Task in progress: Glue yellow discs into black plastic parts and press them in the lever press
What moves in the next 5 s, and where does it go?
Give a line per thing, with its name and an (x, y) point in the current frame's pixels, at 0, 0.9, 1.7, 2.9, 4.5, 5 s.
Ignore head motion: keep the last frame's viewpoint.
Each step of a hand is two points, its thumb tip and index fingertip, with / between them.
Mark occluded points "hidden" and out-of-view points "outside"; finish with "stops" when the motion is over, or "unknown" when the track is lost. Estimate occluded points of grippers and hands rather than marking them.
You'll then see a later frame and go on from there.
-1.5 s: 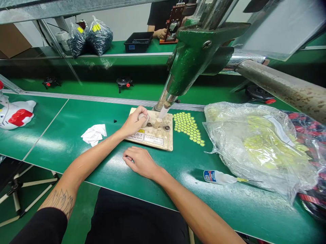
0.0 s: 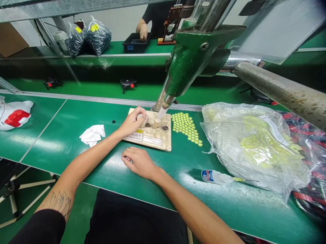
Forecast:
black round plastic part with red knob: (128, 84) (128, 84) (128, 84) (128, 84) (128, 84) (115, 98)
left hand: (146, 116)/(144, 117) (147, 116)/(144, 117) (146, 117)/(144, 117) (146, 117)/(144, 117) (150, 85)/(143, 90) unknown
right hand: (123, 157)/(126, 162) (123, 158)/(126, 163) (123, 158)/(125, 163) (123, 158)/(125, 162) (119, 158)/(119, 157) (118, 155)/(119, 156)

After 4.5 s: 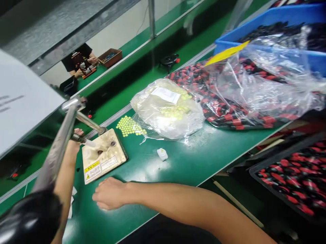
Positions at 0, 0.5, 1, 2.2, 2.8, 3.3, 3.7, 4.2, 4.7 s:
black round plastic part with red knob: (87, 110) (71, 137) (46, 179) (125, 189) (127, 188) (134, 193) (135, 194) (133, 196) (130, 195)
white glue bottle with blue label: (162, 154) (162, 154) (162, 154) (162, 157) (101, 170) (106, 162) (112, 156) (114, 155) (102, 157)
right hand: (99, 205)/(101, 202) (97, 201)/(100, 202) (100, 203)/(102, 202) (159, 164)/(166, 156) (103, 181)/(105, 167) (105, 160)/(111, 160) (109, 153)/(116, 151) (112, 149)/(114, 151) (96, 149)/(103, 153)

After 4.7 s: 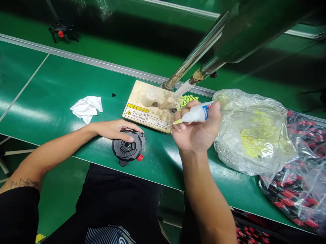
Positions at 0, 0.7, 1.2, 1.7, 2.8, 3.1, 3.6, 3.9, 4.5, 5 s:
white glue bottle with blue label: (197, 114) (188, 144) (182, 143) (178, 142) (184, 140) (181, 140) (177, 140) (185, 145) (190, 152) (177, 152)
left hand: (135, 141)/(144, 135) (137, 142)/(144, 137) (137, 141)/(143, 138) (137, 142)/(141, 139) (137, 142)/(141, 139) (138, 142)/(141, 140) (138, 141)/(141, 140) (137, 141)/(141, 140) (137, 142)/(138, 141) (136, 144)/(136, 143)
right hand: (217, 99)/(191, 108) (172, 136)/(171, 132) (165, 134)/(165, 132) (161, 135)/(161, 132) (169, 133)/(168, 129) (167, 134)/(166, 129) (164, 134)/(164, 130) (167, 136)/(168, 133) (165, 143)/(169, 137) (156, 142)/(159, 141)

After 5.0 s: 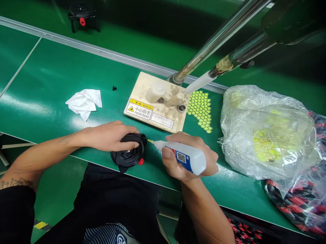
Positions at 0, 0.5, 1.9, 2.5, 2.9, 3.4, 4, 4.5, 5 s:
white glue bottle with blue label: (184, 156) (198, 156) (215, 162) (233, 171) stops
small yellow disc: hidden hidden hidden hidden hidden (174, 134) (170, 142) (151, 138) (151, 138)
right hand: (161, 145)/(164, 144) (175, 147)/(174, 141) (209, 161)/(219, 162) (207, 168)/(222, 162) (187, 127)/(196, 120) (181, 141)/(179, 142) (170, 142)/(169, 141) (152, 140)/(148, 137) (151, 139)/(148, 136)

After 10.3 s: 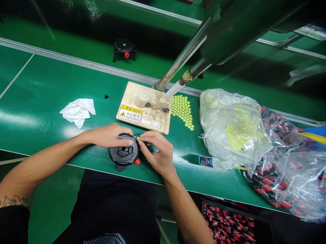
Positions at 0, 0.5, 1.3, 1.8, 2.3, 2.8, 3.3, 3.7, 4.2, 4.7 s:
black round plastic part with red knob: (124, 151) (124, 151) (122, 152) (116, 148) (131, 119) (146, 89) (151, 95) (153, 94) (154, 95) (153, 98)
left hand: (134, 143)/(133, 143) (134, 142)/(133, 142) (131, 144)/(131, 144) (110, 140)/(105, 124) unknown
right hand: (141, 141)/(138, 142) (141, 142)/(136, 143) (131, 138)/(137, 145) (136, 148)/(134, 146) (149, 129)/(146, 128) (143, 129)/(140, 136) (250, 138)/(235, 136) unknown

